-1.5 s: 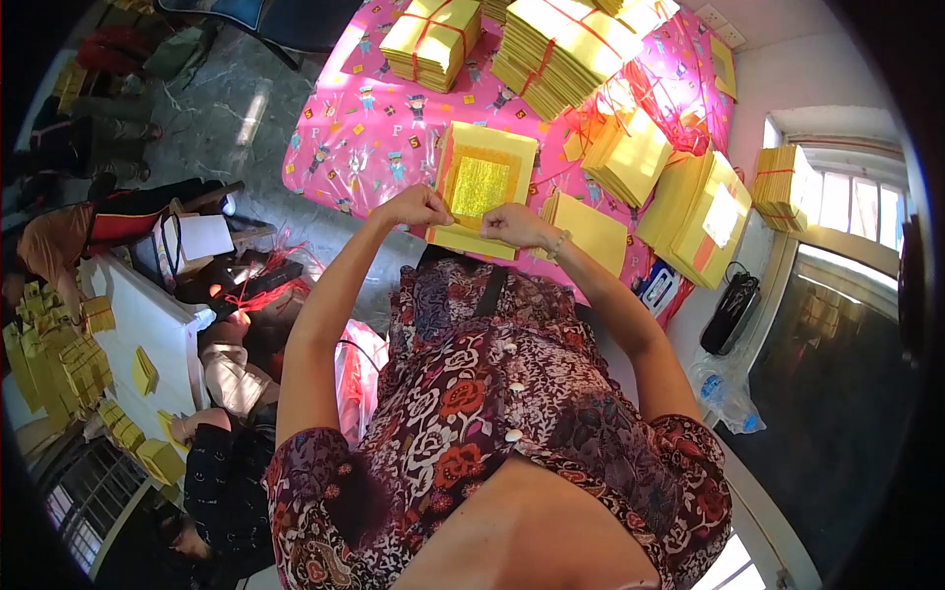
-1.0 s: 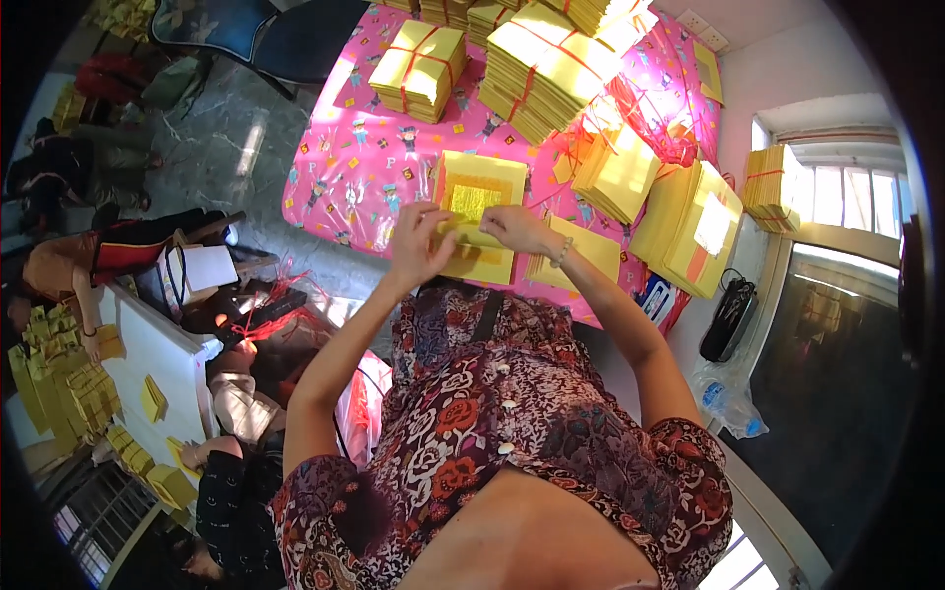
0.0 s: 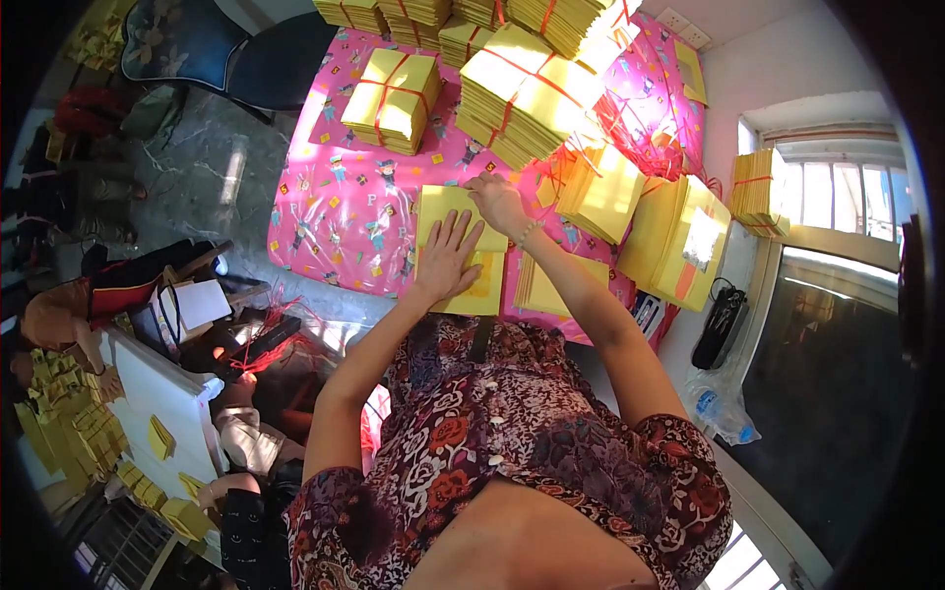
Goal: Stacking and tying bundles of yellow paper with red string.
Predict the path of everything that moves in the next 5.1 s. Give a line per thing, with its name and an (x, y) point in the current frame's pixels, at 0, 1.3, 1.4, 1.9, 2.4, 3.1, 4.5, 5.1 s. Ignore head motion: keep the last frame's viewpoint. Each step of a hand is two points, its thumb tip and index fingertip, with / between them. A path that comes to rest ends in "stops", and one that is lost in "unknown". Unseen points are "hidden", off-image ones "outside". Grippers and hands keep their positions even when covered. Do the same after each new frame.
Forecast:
yellow paper sheet with gold foil: (464, 220) (466, 221) (466, 221) (468, 223) (469, 222) (467, 210) (554, 277) (554, 275)
right hand: (471, 196)/(469, 187) (485, 207)/(488, 195) (485, 226)/(490, 216) (486, 251)/(492, 242) (482, 254)/(490, 243) (484, 242)/(485, 234) (579, 292)/(587, 278) (579, 286)/(592, 274)

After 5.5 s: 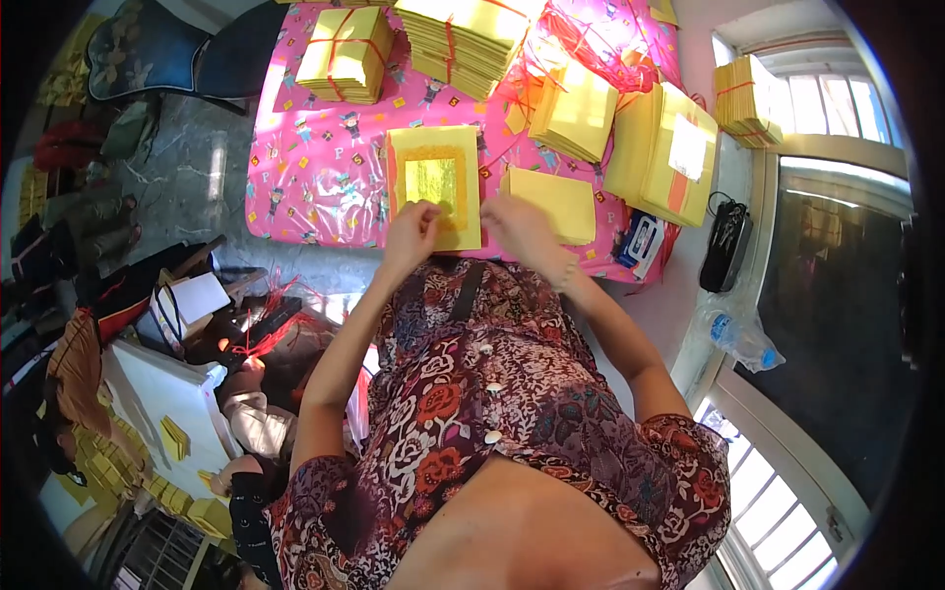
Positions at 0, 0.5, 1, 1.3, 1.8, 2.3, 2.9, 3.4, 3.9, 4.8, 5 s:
yellow paper sheet with gold foil: (434, 184) (418, 188) (406, 193) (406, 194) (404, 196) (405, 195) (400, 182) (404, 154) (414, 138) (422, 140) (432, 141)
left hand: (436, 221)/(438, 209) (411, 257)/(416, 229) (411, 242)/(409, 236) (413, 243)/(411, 239) (414, 248)/(413, 238) (411, 242)/(410, 235) (413, 240)/(410, 219) (453, 226)/(453, 184) (463, 210)/(457, 159) (469, 215)/(460, 157) unknown
right hand: (490, 226)/(490, 213) (450, 254)/(451, 241) (452, 253)/(449, 230) (450, 253)/(449, 230) (448, 239)/(455, 225) (449, 242)/(455, 225) (450, 231)/(452, 220) (447, 168)/(448, 156) (447, 145)/(441, 129) stops

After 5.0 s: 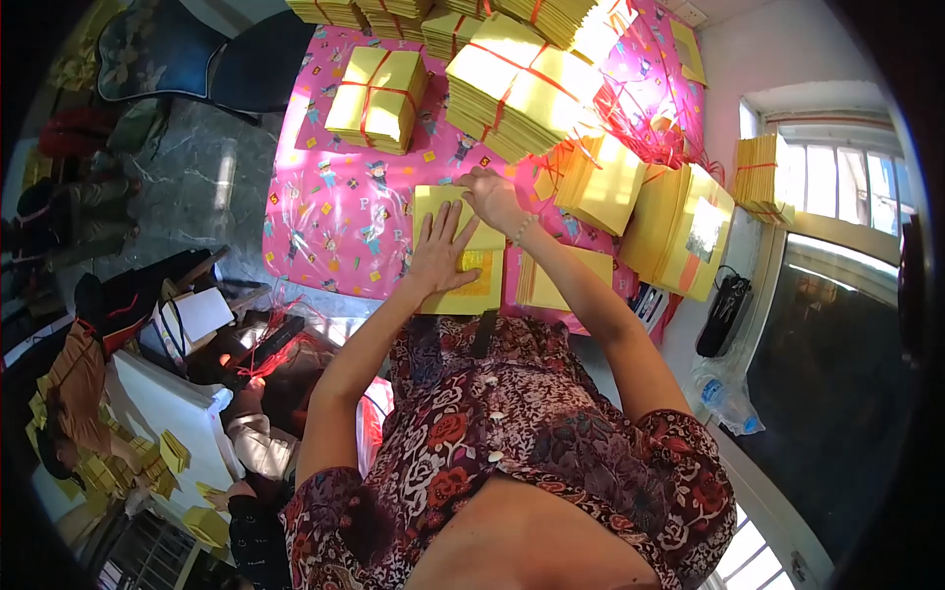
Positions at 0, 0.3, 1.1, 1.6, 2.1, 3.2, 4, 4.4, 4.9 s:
yellow paper sheet with gold foil: (459, 217) (459, 219) (460, 216) (461, 217) (482, 203) (555, 269) (562, 273) stops
yellow paper sheet with gold foil: (474, 277) (474, 277) (474, 277) (474, 277) (474, 277) (474, 277) (474, 277) (458, 249) (449, 251)
right hand: (466, 197)/(459, 184) (476, 246)/(478, 225) (470, 248)/(479, 235) (471, 243)/(469, 231) (495, 230)/(503, 207) (570, 287)/(585, 268) (576, 259)/(583, 247) (461, 300)/(458, 285) (464, 292)/(467, 285)

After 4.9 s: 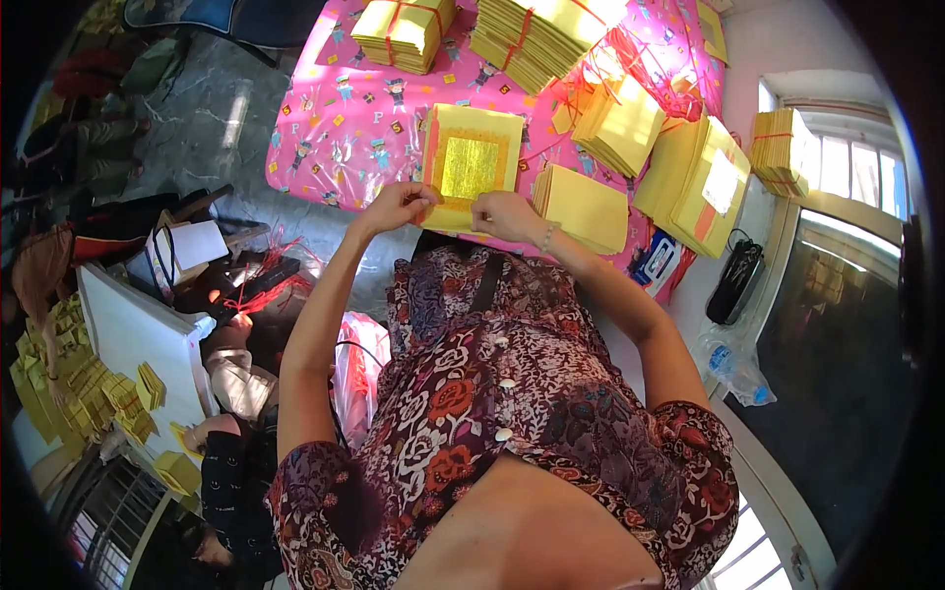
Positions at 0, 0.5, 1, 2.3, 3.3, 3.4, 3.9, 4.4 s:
yellow paper sheet with gold foil: (471, 168) (469, 169) (470, 170) (475, 143) (481, 139) (482, 140) stops
left hand: (424, 201)/(434, 200) (431, 203)/(435, 204) (433, 224)/(439, 209) (471, 197)/(478, 154) (497, 215)/(505, 156) (498, 219)/(504, 157) (502, 222)/(503, 159) (495, 218)/(493, 153)
right hand: (476, 227)/(481, 221) (476, 223)/(481, 218) (475, 222)/(482, 218) (483, 138)/(492, 136) (488, 128)/(481, 116) (487, 127)/(481, 117) (502, 154)/(503, 147) (498, 183)/(505, 179)

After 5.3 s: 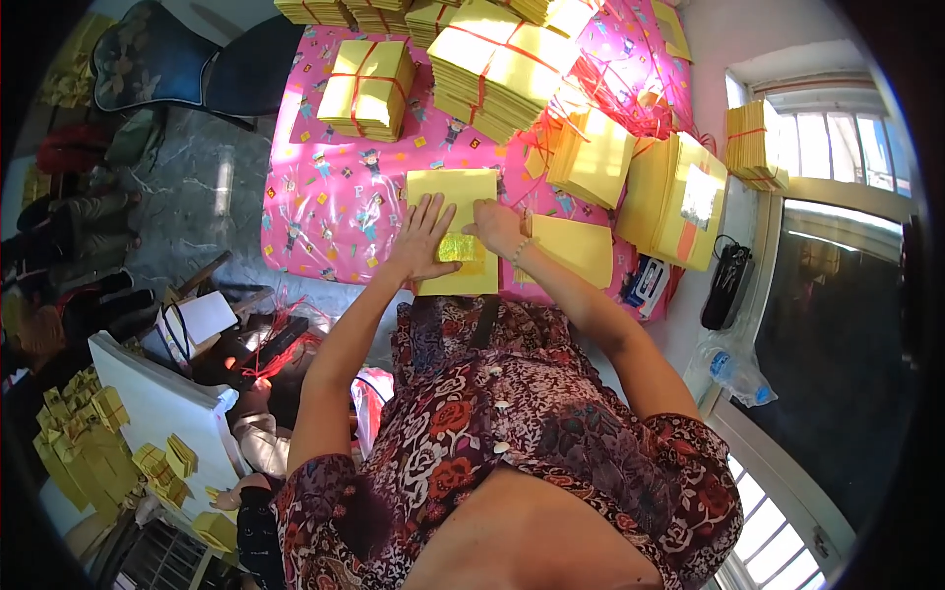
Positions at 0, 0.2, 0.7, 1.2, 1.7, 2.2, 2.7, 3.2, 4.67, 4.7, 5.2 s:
yellow paper sheet with gold foil: (452, 201) (451, 201) (452, 195) (506, 192) (566, 248) stops
yellow paper sheet with gold foil: (462, 258) (462, 258) (462, 258) (462, 258) (462, 258) (462, 258) (462, 258) (451, 229) (436, 235) stops
left hand: (457, 265)/(451, 205) (456, 262)/(452, 202) (410, 195)/(400, 190) (449, 195)/(451, 177) (520, 248)/(512, 232) (518, 250)/(510, 232) (505, 235)/(495, 217) (418, 253)/(424, 246) (421, 277)/(425, 265) (421, 277)/(425, 266) (418, 268)/(421, 264)
right hand: (465, 231)/(480, 216) (466, 231)/(481, 212) (472, 221)/(475, 212) (526, 204)/(538, 180) (582, 256)/(595, 236) (577, 261)/(588, 243) (597, 243)/(600, 233) (459, 285)/(456, 268) (457, 270)/(467, 263) stops

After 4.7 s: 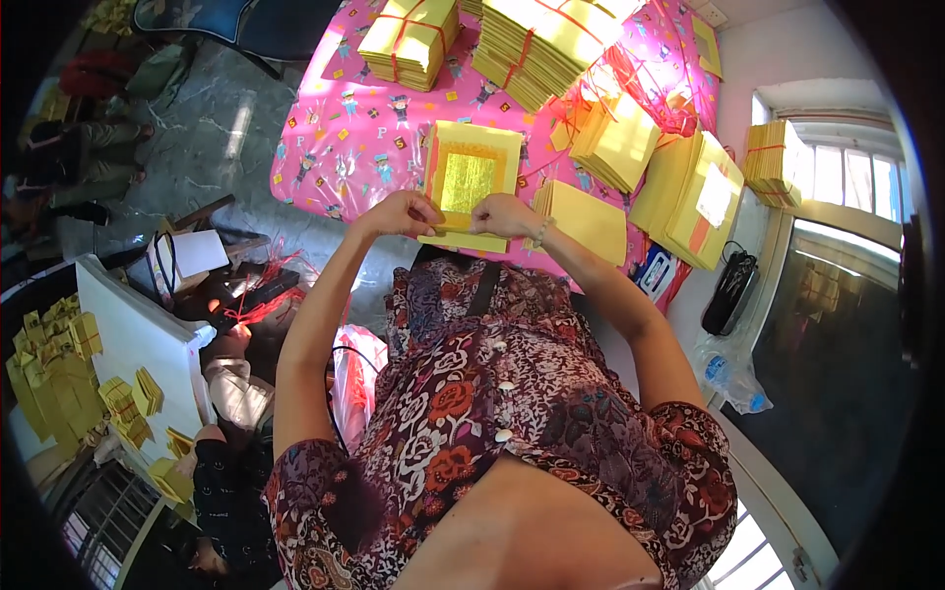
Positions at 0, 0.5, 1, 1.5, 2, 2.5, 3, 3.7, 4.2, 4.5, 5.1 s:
yellow paper sheet with gold foil: (471, 183) (472, 184) (471, 182) (477, 165) (481, 144) (487, 147) (488, 153) (492, 159) (495, 159) (499, 155) (484, 145)
left hand: (433, 235)/(438, 224) (431, 226)/(434, 223) (433, 223)/(435, 221) (446, 202)/(446, 167) (492, 221)/(503, 175) (498, 226)/(506, 179) (501, 229)/(507, 184) (500, 229)/(504, 183) (483, 223)/(488, 173) (477, 216)/(483, 167) (436, 142)/(429, 137)
right hand: (470, 234)/(480, 229) (469, 232)/(478, 228) (470, 231)/(478, 227) (479, 167)/(485, 166) (487, 141)/(490, 134) (487, 148)/(483, 136) (488, 150)/(483, 140) (500, 206)/(507, 201) (498, 205)/(507, 199) (498, 195)/(498, 181) (500, 169)/(505, 162)

